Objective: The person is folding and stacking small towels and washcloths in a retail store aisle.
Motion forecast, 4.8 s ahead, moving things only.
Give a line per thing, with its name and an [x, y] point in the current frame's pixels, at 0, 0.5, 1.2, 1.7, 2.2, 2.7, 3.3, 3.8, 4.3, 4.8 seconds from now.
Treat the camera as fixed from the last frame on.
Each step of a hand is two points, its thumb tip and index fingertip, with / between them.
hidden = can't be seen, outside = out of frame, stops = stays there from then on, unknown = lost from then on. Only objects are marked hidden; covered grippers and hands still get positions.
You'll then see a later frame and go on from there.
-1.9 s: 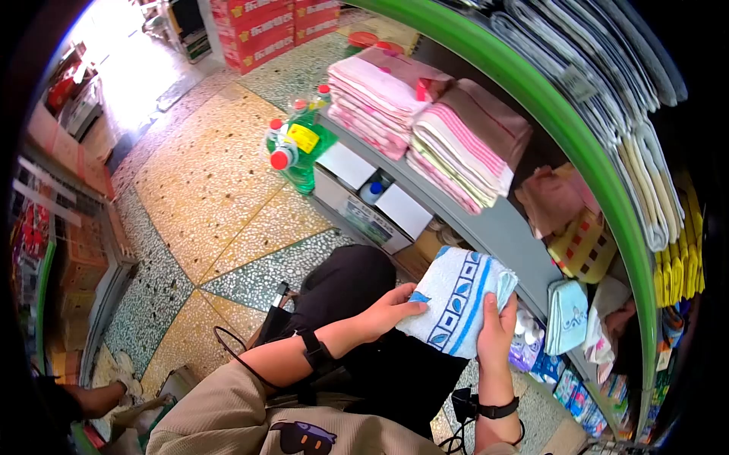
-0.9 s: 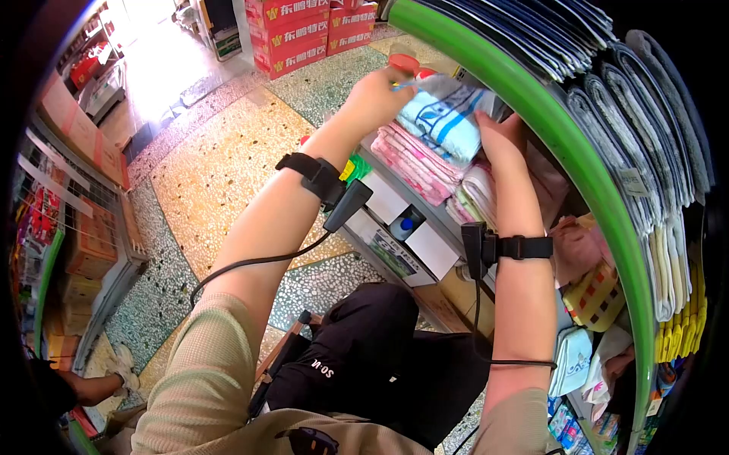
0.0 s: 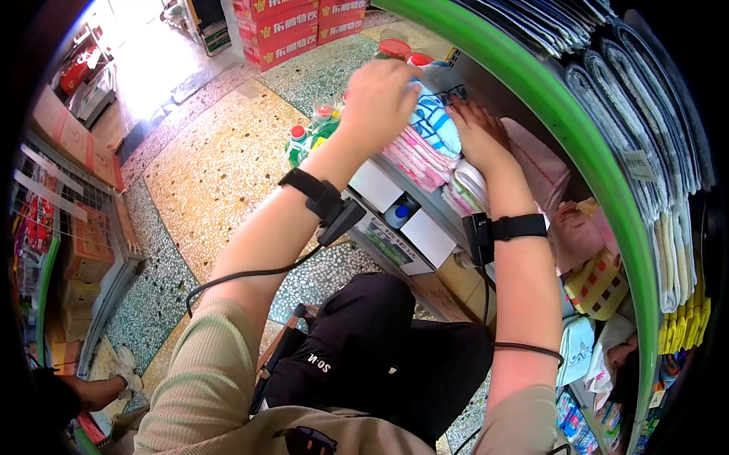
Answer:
white and blue patterned towel: [433, 114] [442, 121] [425, 105] stops
peach towel with pink and orange dots: [579, 233] [579, 233] [579, 233] [569, 238] [505, 370] [440, 362] [474, 355] [479, 385] [469, 387] [476, 371]
left hand: [420, 90]/[419, 76] [469, 96]/[476, 85] [464, 114]/[457, 108] [415, 269]/[424, 263] [472, 359]/[492, 305] [439, 336]/[439, 326] [417, 318]/[426, 302] [456, 381]/[462, 377] [450, 398]/[454, 393] [371, 264]/[377, 249]
right hand: [449, 111]/[453, 98] [540, 189]/[548, 164] [532, 193]/[543, 168] [570, 247]/[575, 245] [540, 361]/[538, 346] [488, 356]/[494, 336] [531, 357]/[528, 343] [490, 377]/[491, 368] [476, 366]/[473, 374] [550, 375]/[553, 385]

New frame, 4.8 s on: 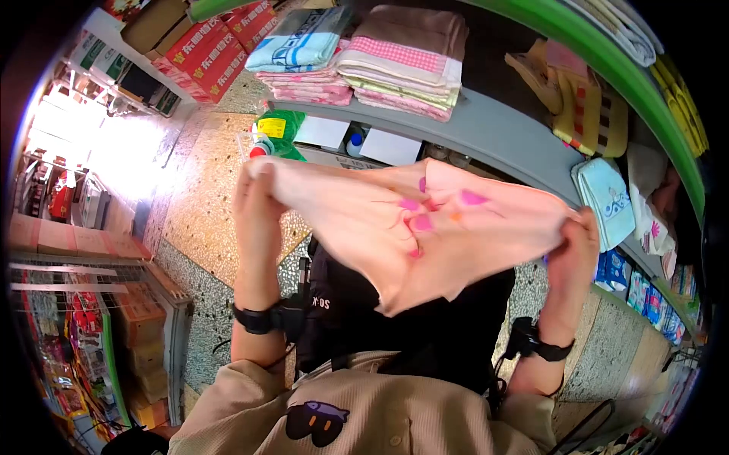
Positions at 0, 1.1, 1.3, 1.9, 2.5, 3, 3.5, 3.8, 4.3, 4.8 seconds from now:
peach towel with pink and orange dots: [421, 227] [387, 395] [389, 348] [414, 303] [411, 309] [440, 283] [503, 259] [454, 240] [408, 220] [464, 219]
left hand: [264, 169]/[272, 159] [435, 254]/[440, 240] [418, 243]/[416, 226] [415, 254]/[423, 239] [427, 259]/[427, 243] [435, 276]/[431, 245] [365, 246]/[361, 229] [302, 183]/[303, 167] [291, 151]/[293, 133] [330, 192]/[331, 153]
right hand: [565, 221]/[576, 234] [450, 295]/[453, 268] [441, 269]/[440, 248] [441, 251]/[442, 236] [442, 258]/[444, 239] [480, 228]/[484, 212] [656, 210]/[657, 197] [658, 191]/[658, 175] [602, 187]/[605, 175] [640, 199]/[639, 189]

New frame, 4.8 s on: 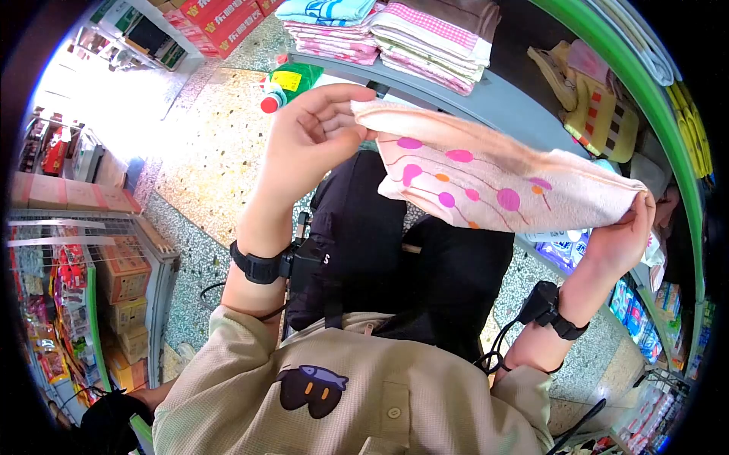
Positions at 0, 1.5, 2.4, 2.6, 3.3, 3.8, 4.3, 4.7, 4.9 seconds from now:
peach towel with pink and orange dots: [490, 176] [480, 212] [486, 203] [459, 213] [469, 144] [449, 147] [452, 167] [456, 140] [465, 105]
left hand: [365, 130]/[371, 95] [415, 197]/[405, 194] [452, 201]/[460, 140] [428, 155]/[431, 145] [305, 66]/[305, 51] [282, 65]/[286, 33] [305, 99]/[296, 99] [302, 47]/[289, 47] outside
right hand: [642, 196]/[642, 188] [520, 208]/[526, 193] [514, 187]/[514, 167] [518, 167]/[515, 160] [662, 188]/[657, 177] [618, 217]/[621, 195] [612, 212]/[614, 197] [630, 184]/[629, 171] [665, 158]/[665, 141]

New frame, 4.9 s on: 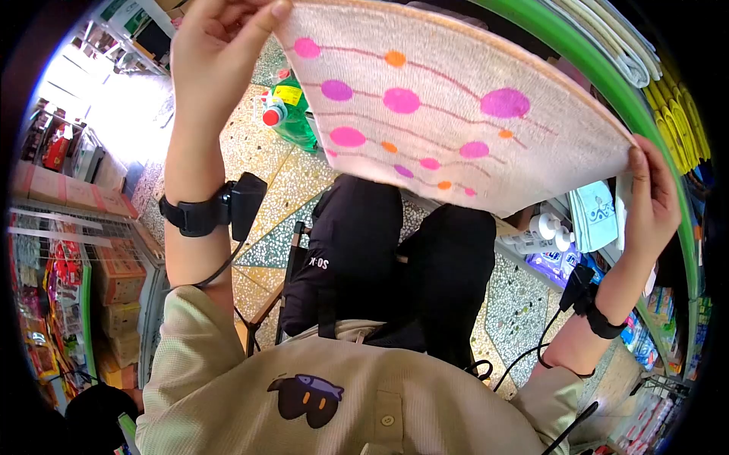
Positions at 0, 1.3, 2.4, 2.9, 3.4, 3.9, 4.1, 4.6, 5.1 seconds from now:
peach towel with pink and orange dots: [444, 114] [406, 417] outside [393, 416] [374, 384] [329, 392] [319, 411] [336, 410] [310, 373]
left hand: [274, 10]/outside [140, 299]/[125, 283] outside [363, 420]/[378, 353] [310, 375]/[306, 325] [223, 350]/[223, 297] [178, 345]/[183, 289] [325, 396]/[321, 358] [248, 429]/[237, 367]
right hand: [638, 152]/[638, 137] [613, 397]/[633, 379] outside [471, 417]/[477, 389] [550, 404]/[569, 371] [473, 427]/[488, 396] outside/[461, 443] [315, 420]/[308, 399] [399, 363]/[406, 338]

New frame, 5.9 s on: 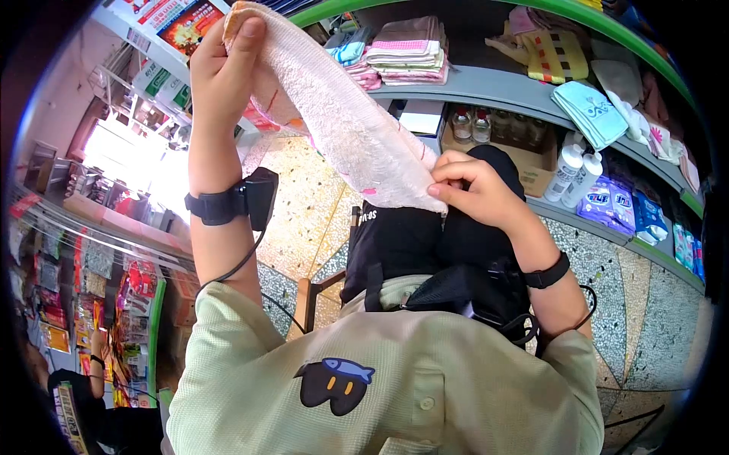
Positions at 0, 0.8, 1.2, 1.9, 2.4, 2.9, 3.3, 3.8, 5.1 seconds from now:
peach towel with pink and orange dots: [342, 119] [337, 140] [378, 137] [441, 191] [437, 205] [437, 208] [476, 207] [476, 203] [379, 27]
left hand: [237, 32]/[249, 23] [199, 33]/[229, 15] [242, 92]/[259, 91] [358, 159]/[367, 161] [374, 179]/[376, 185] [398, 152]/[408, 152] [466, 157]/[467, 163] [453, 203]/[447, 192] [420, 131]/[434, 132]
right hand: [433, 196]/[430, 190] [440, 200]/[442, 197] [515, 142]/[519, 127] [517, 130]/[514, 127] [508, 144]/[514, 142] [475, 149]/[456, 167] [492, 186]/[492, 177] [492, 191]/[507, 200] [377, 8]/[370, 16]

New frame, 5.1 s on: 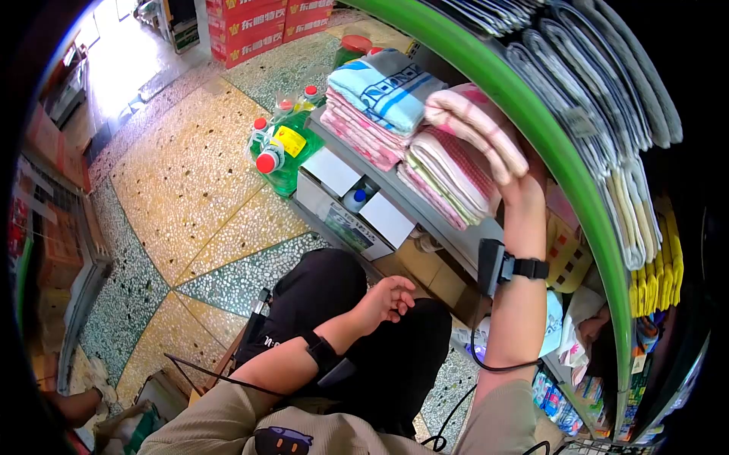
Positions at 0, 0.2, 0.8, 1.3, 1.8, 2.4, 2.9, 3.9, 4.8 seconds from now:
peach towel with pink and orange dots: [476, 127] [467, 147] [476, 145] [471, 147] [472, 160] [472, 160] [472, 160] hidden hidden
light pink washcloth: [559, 202] [559, 202] [559, 202] [559, 202] [559, 202] [559, 202] [573, 202] [429, 370] [420, 417]
left hand: [397, 279]/[411, 289] [402, 282]/[414, 291] [406, 286]/[414, 293] [408, 288]/[416, 295] [408, 300]/[412, 303] [414, 304]/[420, 303] [416, 304]/[423, 304] [417, 318]/[412, 300] outside
right hand: [514, 125]/[489, 113] [494, 152]/[491, 143] [507, 155]/[530, 148] [433, 134]/[440, 113] [497, 218]/[506, 207] [583, 213]/[589, 220] [596, 205]/[590, 196] [465, 418]/[457, 407] [445, 442]/[441, 432]

